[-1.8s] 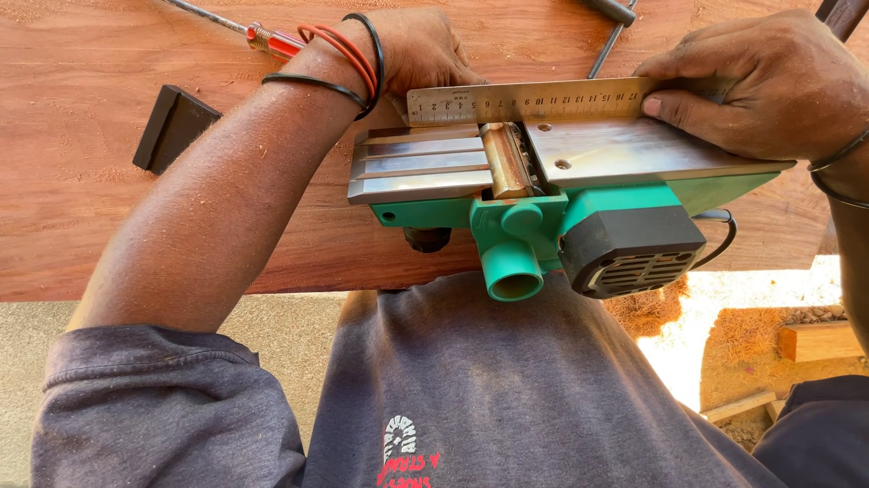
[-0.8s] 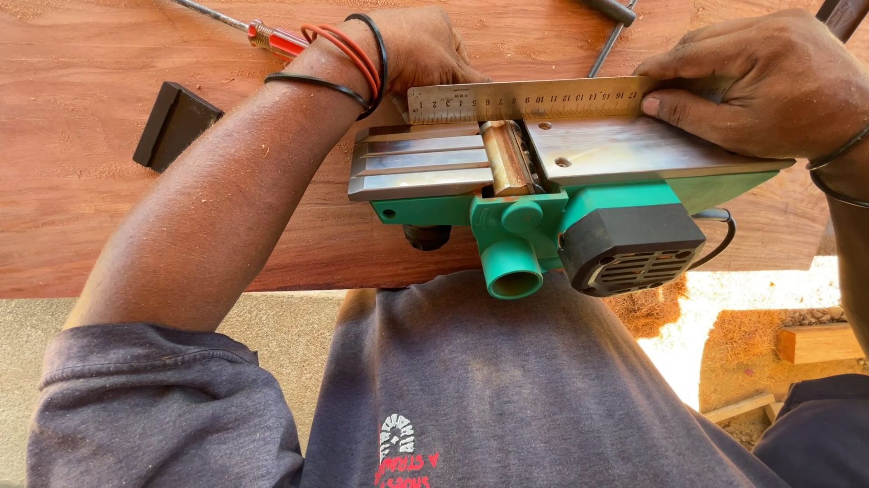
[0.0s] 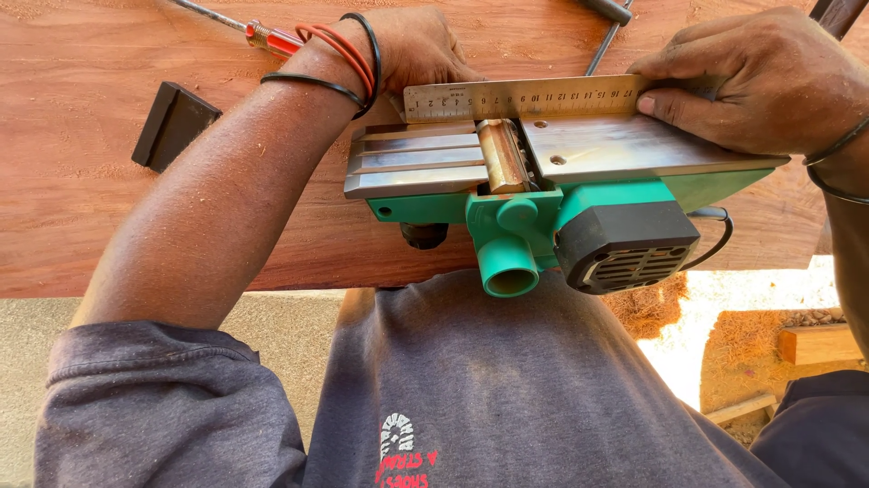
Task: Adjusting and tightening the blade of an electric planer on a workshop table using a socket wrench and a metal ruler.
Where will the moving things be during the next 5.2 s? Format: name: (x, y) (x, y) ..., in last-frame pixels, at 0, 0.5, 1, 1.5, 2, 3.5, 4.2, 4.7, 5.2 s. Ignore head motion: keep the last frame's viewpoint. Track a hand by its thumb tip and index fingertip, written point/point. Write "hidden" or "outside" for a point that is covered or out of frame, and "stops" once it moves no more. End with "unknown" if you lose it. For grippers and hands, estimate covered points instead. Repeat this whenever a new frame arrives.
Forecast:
metal ruler (try square) with black handle: (604, 95) (604, 93) (604, 94) (606, 98) (603, 98) (605, 105) (627, 143) (626, 151) (625, 152)
green electric planer: (551, 183) (546, 180) (541, 183) (548, 183) (552, 183) (554, 186) (552, 197) stops
left hand: (489, 99)/(455, 91) (487, 92)/(460, 89) (484, 91)/(453, 91) (485, 95)/(453, 91) (489, 95)/(452, 92) (492, 105)/(458, 97) (498, 118)/(461, 125) stops
right hand: (649, 107)/(643, 78) (652, 106)/(645, 81) (650, 109)/(642, 85) (652, 108)/(643, 85) (648, 108)/(639, 86) (645, 117)/(640, 90) (679, 153)/(669, 128) (679, 162)/(667, 140) (679, 164)/(667, 137)

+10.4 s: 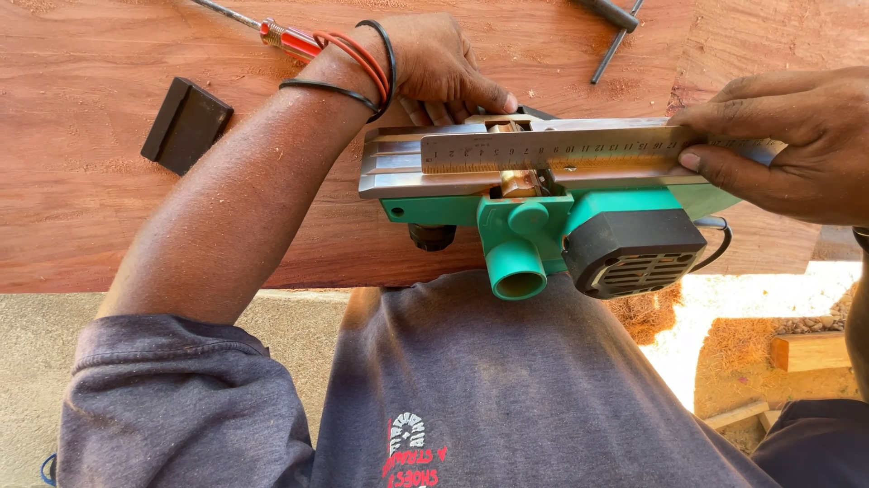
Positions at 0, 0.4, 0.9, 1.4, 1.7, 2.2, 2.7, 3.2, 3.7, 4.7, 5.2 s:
metal ruler (try square) with black handle: (638, 144) (638, 143) (638, 145) (637, 148) (660, 94) outside outside stops
T-handle socket wrench: (612, 14) (612, 14) (612, 14) (612, 14) (612, 14) (612, 14) (611, 19) (529, 95) (510, 133) (521, 138) (529, 138)
green electric planer: (561, 191) (561, 191) (561, 194) (557, 198) (547, 211) (551, 214) (552, 218) (549, 229) (547, 230) (549, 228) (544, 220)
left hand: (515, 110)/(464, 119) (516, 111)/(463, 118) (514, 112)/(464, 119) (512, 113)/(465, 121) (504, 119)/(457, 124) (509, 125)/(459, 139) (499, 132)/(466, 145) (492, 153)/(463, 163) (493, 157)/(458, 170) (495, 155)/(453, 169) (487, 148)/(456, 162)
right hand: (688, 154)/(673, 134) (686, 154)/(670, 135) (686, 155)/(674, 131) (687, 157)/(676, 132) (731, 125)/(728, 101) (752, 42)/(761, 27) (649, 74)/(627, 54) (631, 144)/(556, 121) (620, 174)/(547, 169) (593, 188)/(558, 158) (607, 189)/(559, 151)

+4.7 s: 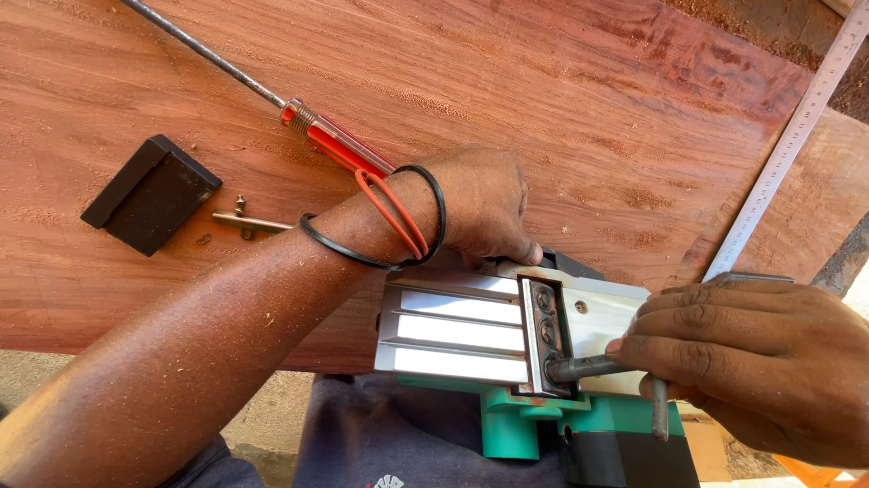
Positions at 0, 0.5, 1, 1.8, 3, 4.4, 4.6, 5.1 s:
T-handle socket wrench: (611, 363) (616, 361) (627, 347) (618, 355) (622, 267) (581, 279) stops
green electric planer: (573, 369) (572, 367) (584, 361) (592, 370) (598, 362) (576, 365) stops
left hand: (534, 262)/(482, 255) (530, 258)/(490, 255) (492, 408)/(559, 283) (491, 408)/(559, 299) (497, 402)/(550, 286) (500, 422)/(530, 278) stops
right hand: (645, 386)/(621, 343) (657, 385)/(624, 336) (642, 371)/(629, 325) (637, 357)/(627, 326) (653, 293)/(613, 265) (631, 325)/(590, 269) (626, 321)/(589, 265) (609, 288)/(591, 260)

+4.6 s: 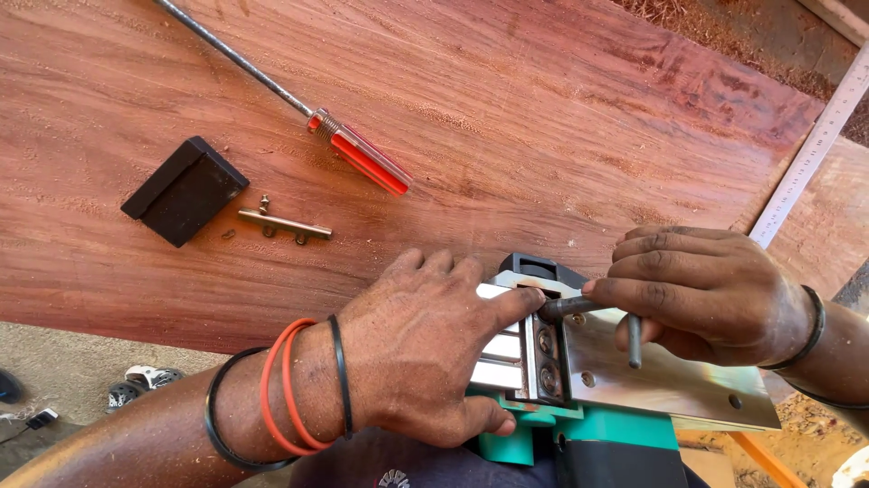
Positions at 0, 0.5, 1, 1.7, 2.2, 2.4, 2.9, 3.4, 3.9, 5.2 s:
T-handle socket wrench: (591, 302) (590, 301) (589, 299) (588, 302) (591, 305) (595, 306) (593, 298) (596, 300) (612, 348) (614, 376)
green electric planer: (574, 380) (575, 379) (577, 380) (583, 382) (588, 384) (588, 385) (594, 378) (596, 381) (591, 388) (581, 384)
left hand: (502, 430)/(538, 294) (500, 426)/(536, 292) (503, 429)/(539, 292) (504, 424)/(535, 297) (513, 425)/(543, 292) stops
right hand: (626, 344)/(595, 287) (611, 309)/(597, 282) (624, 308)/(600, 282) (612, 309)/(601, 279) (617, 310)/(595, 292) (610, 302)/(599, 295) (601, 282)/(608, 297) (610, 300)/(596, 282) (652, 354)/(614, 336) (634, 448)/(592, 350)

